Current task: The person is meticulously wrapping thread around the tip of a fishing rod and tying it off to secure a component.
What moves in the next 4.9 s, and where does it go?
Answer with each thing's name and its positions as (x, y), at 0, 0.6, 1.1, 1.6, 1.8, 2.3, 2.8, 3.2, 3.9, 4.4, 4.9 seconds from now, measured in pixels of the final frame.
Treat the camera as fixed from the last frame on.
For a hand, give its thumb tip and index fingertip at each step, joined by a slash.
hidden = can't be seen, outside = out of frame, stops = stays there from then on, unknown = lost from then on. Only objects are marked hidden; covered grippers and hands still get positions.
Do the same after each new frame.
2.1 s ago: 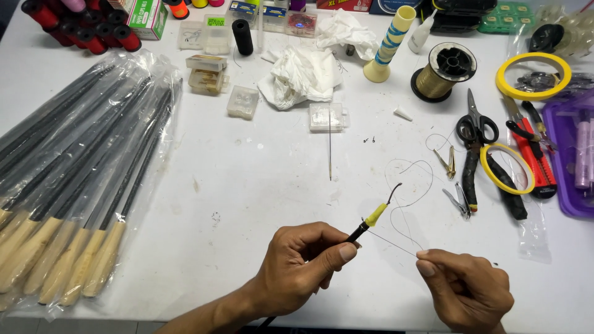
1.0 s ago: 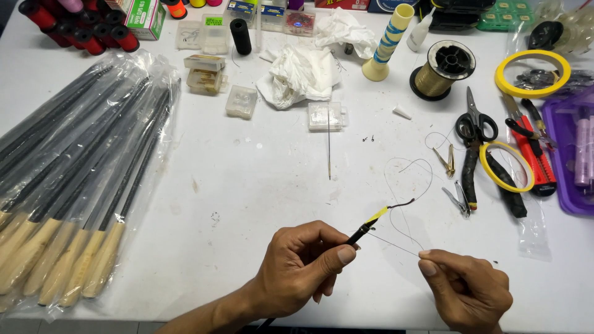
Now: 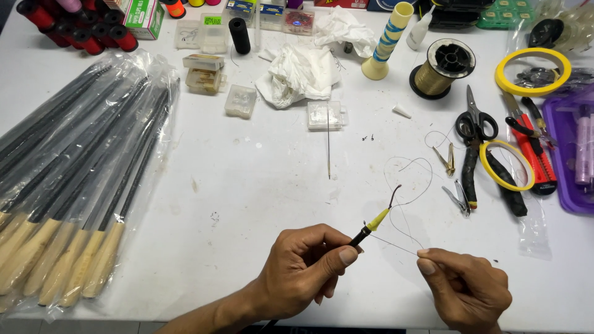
thin dark wrapping thread: (395, 245) (395, 245) (396, 246) (396, 246) (396, 246) (396, 247) (394, 246) (394, 245) (388, 276) (396, 285) (400, 274)
left hand: (353, 253)/(356, 257) (358, 259)/(348, 252) (351, 251)/(358, 256) (358, 261)/(348, 250) (352, 254)/(351, 256) (360, 263)/(349, 255) (359, 259)/(362, 239) (355, 253)/(361, 227) (347, 248)/(356, 226) stops
right hand: (423, 260)/(427, 254) (422, 260)/(425, 255) (423, 261)/(427, 255) (423, 260)/(426, 256) (423, 260)/(426, 254) (421, 262)/(424, 256) (418, 261)/(420, 255) (418, 261)/(419, 255) (426, 252)/(408, 213) (384, 245)/(361, 246) (387, 230)/(373, 235)

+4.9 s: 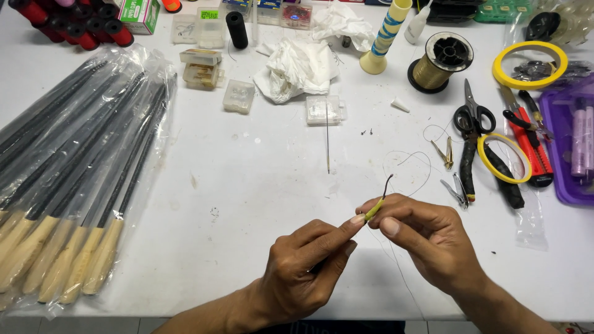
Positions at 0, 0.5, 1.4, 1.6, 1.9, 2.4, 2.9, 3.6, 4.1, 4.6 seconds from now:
black fishing rod with yellow-taped tip: (359, 225) (360, 225) (356, 226) (355, 221) (351, 219) (349, 217) (346, 213) (337, 204) (335, 200) (339, 204)
thin dark wrapping thread: (399, 267) (410, 213) (410, 195) (420, 201) (435, 209) (451, 218) (454, 222) (419, 200) (426, 213) (449, 252)
left hand: (346, 241)/(356, 219) (348, 242)/(357, 220) (344, 243)/(354, 220) (342, 240)/(352, 218) (339, 237)/(350, 215) (338, 235)/(348, 212) (335, 232)/(344, 209) (327, 221)/(335, 198) stops
right hand: (386, 224)/(372, 229) (440, 200)/(440, 219) (407, 154)/(393, 158) (508, 144)/(477, 146) unknown

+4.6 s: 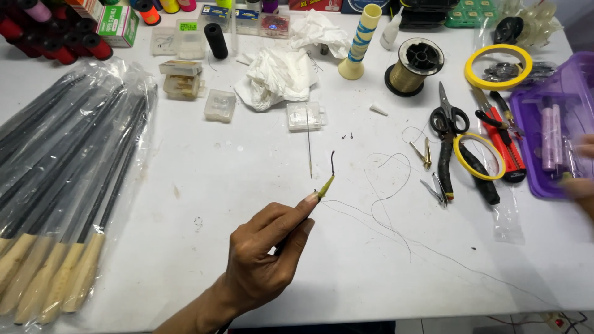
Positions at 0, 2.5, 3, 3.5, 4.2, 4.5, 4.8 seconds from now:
black fishing rod with yellow-taped tip: (315, 203) (312, 200) (313, 205) (318, 210) (328, 218) (330, 221) (330, 222)
thin dark wrapping thread: (418, 244) hidden hidden (387, 198) (372, 198) (346, 219) (349, 217)
left hand: (305, 222)/(311, 198) (304, 218)/(310, 197) (304, 222)/(310, 201) (307, 227)/(314, 205) (317, 235)/(324, 211) (318, 237)/(325, 215) (319, 237)/(326, 216)

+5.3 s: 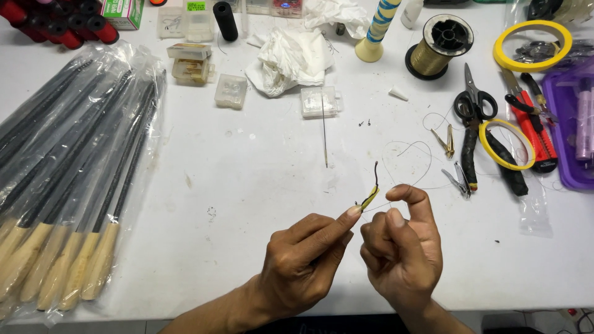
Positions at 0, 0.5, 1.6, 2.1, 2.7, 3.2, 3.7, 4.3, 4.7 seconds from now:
black fishing rod with yellow-taped tip: (357, 215) (359, 219) (351, 227) (357, 221) stops
thin dark wrapping thread: (378, 207) (386, 200) (388, 199) (385, 202) (383, 197) (378, 206) (383, 199) (380, 207) (379, 207)
right hand: (393, 215)/(389, 202) (389, 225)/(390, 187) (389, 221)/(389, 185) (389, 222)/(376, 188) (393, 211)/(388, 206) (407, 207)/(367, 192) (395, 202)/(386, 200) (418, 196)/(359, 180) (406, 209)/(360, 191)

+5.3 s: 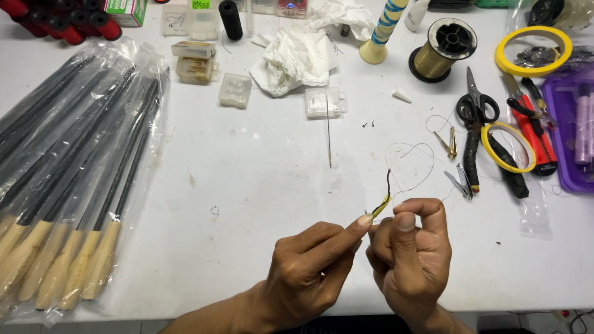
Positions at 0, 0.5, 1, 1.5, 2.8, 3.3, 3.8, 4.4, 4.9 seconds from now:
thin dark wrapping thread: (389, 212) (402, 209) (408, 207) (403, 208) (404, 203) (403, 192) (400, 207) (399, 202) (401, 196)
left hand: (350, 238)/(363, 219) (354, 240)/(364, 218) (356, 250)/(368, 219) (366, 252)/(348, 243) (364, 253)/(358, 238) (361, 246)/(367, 241) (363, 248)/(363, 217) (357, 243)/(367, 221) (355, 243)/(367, 219)
right hand: (404, 218)/(397, 217) (402, 234)/(405, 200) (408, 233)/(409, 199) (408, 234)/(410, 202) (410, 234)/(412, 203) (410, 234)/(411, 202) (409, 232)/(410, 201) (409, 225)/(414, 203) (410, 202)/(401, 202)

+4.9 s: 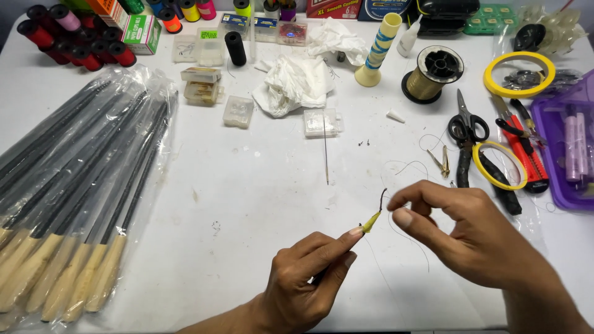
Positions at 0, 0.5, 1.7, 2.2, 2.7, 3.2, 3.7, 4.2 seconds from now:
black fishing rod with yellow-taped tip: (358, 238) (357, 237) (352, 226) (351, 225) (353, 225) (352, 228) stops
thin dark wrapping thread: (390, 210) (388, 193) hidden hidden (437, 249) (474, 261) (367, 236) (370, 235)
left hand: (347, 255)/(356, 231) (345, 253)/(355, 231) (339, 242)/(347, 221) (340, 241)/(349, 219) (341, 243)/(350, 221) (342, 246)/(350, 222) (344, 245)/(351, 222) (346, 249)/(352, 224)
right hand: (398, 215)/(390, 215) (393, 182)/(395, 190) unknown

